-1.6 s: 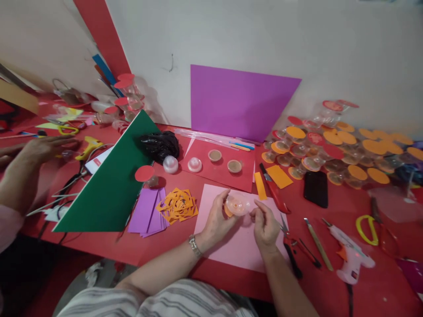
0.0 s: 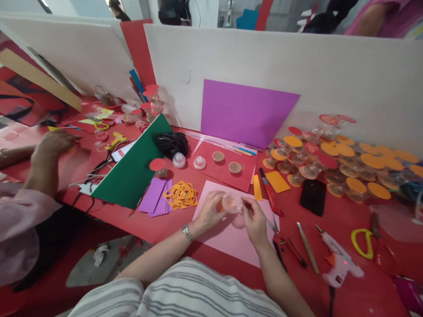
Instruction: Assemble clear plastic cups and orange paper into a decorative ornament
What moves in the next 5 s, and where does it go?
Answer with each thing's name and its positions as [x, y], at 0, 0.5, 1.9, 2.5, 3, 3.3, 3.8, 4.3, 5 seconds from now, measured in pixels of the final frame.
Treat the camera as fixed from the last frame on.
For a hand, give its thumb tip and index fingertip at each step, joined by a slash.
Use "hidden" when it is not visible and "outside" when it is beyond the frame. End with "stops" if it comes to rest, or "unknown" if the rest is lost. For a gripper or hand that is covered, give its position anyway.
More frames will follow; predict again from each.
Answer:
clear plastic cup ornament with orange paper disc: [232, 204] [238, 209] [231, 223] stops
left hand: [229, 210]/[229, 199] [230, 214]/[233, 194] [235, 228]/[236, 212] [232, 227]/[236, 213] [227, 208]/[233, 200] [237, 220]/[238, 206] [236, 224]/[236, 212] [234, 227]/[236, 213] [235, 231]/[233, 215]
right hand: [242, 205]/[240, 200] [232, 211]/[239, 199] [246, 209]/[243, 212] [244, 208]/[242, 216] [250, 214]/[246, 216] [246, 217]/[240, 218] [245, 214]/[243, 222] [245, 211]/[245, 220] [246, 210]/[246, 218]

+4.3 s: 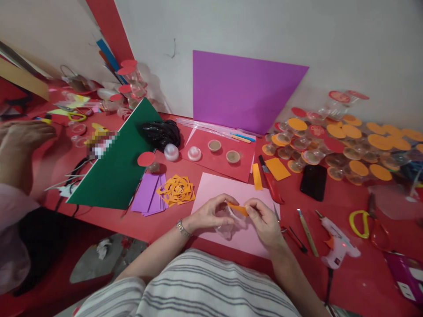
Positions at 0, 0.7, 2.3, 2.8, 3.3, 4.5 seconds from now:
clear plastic cup ornament with orange paper disc: [232, 218] [233, 218] [233, 201] [222, 196] [223, 198] [222, 200]
pink hot glue gun: [338, 241] [338, 241] hidden hidden [291, 219] [264, 217]
left hand: [235, 225]/[236, 208] [236, 229]/[232, 210] [236, 218]/[230, 187] [229, 210]/[218, 181] [228, 213]/[219, 182] [225, 216]/[223, 185]

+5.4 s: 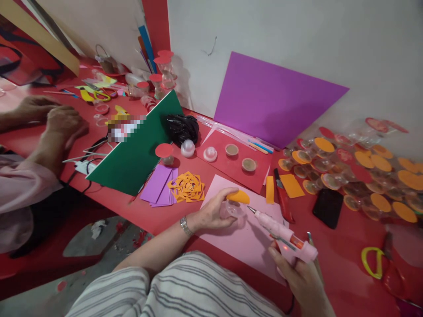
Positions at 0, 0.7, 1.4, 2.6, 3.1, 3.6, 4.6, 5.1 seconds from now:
pink hot glue gun: [283, 236] [282, 237] [286, 238] [278, 245] [266, 237] [267, 236] [267, 241] [269, 242]
left hand: [235, 222]/[237, 191] [235, 222]/[237, 190] [234, 224]/[238, 191] [236, 222]/[238, 190] [239, 229]/[244, 197] [239, 229]/[244, 198] [239, 223]/[241, 194] [239, 216]/[236, 190]
right hand: [271, 247]/[268, 248] [272, 249]/[268, 253] [272, 247]/[270, 253] [265, 257]/[265, 258] [255, 247]/[254, 246] [254, 246]/[256, 250] [257, 252]/[257, 261] [257, 252]/[257, 260]

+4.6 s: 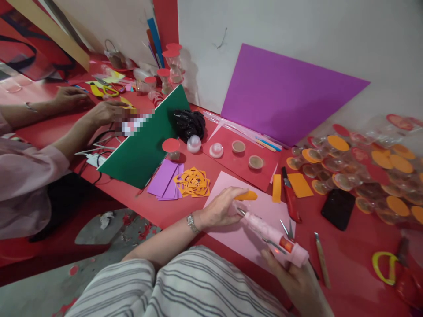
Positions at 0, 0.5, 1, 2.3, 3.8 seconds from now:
pink hot glue gun: [273, 239] [274, 240] [275, 241] [279, 241] [285, 236]
left hand: [244, 219]/[248, 191] [244, 213]/[242, 187] [243, 207]/[242, 188] [243, 206]/[242, 186] [244, 210]/[243, 189]
right hand: [262, 249]/[262, 257] [263, 249]/[262, 256] [261, 251]/[258, 247] [266, 250]/[260, 249] [272, 245]/[269, 249]

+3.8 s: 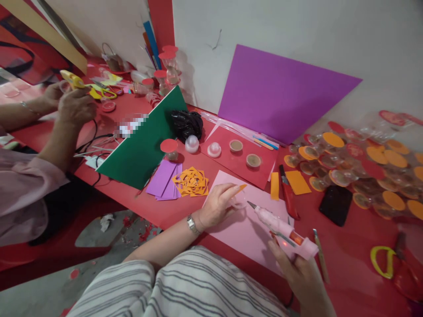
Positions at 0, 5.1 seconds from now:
pink hot glue gun: [283, 232] [279, 241]
right hand: [270, 242]/[267, 246] [271, 255]/[269, 258]

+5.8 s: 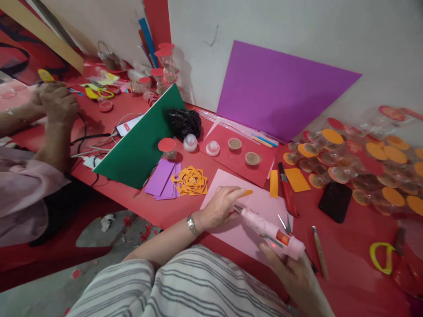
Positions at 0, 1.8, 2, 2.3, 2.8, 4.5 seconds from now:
pink hot glue gun: [270, 232] [277, 236] [282, 235] [284, 234] [284, 227] [280, 233]
left hand: [244, 214]/[249, 192] [242, 212]/[241, 187] stops
right hand: [258, 245]/[262, 260] [270, 248]/[265, 245] [274, 247]/[271, 249] [273, 246]/[270, 238] [275, 238]/[273, 241] [267, 244]/[266, 245]

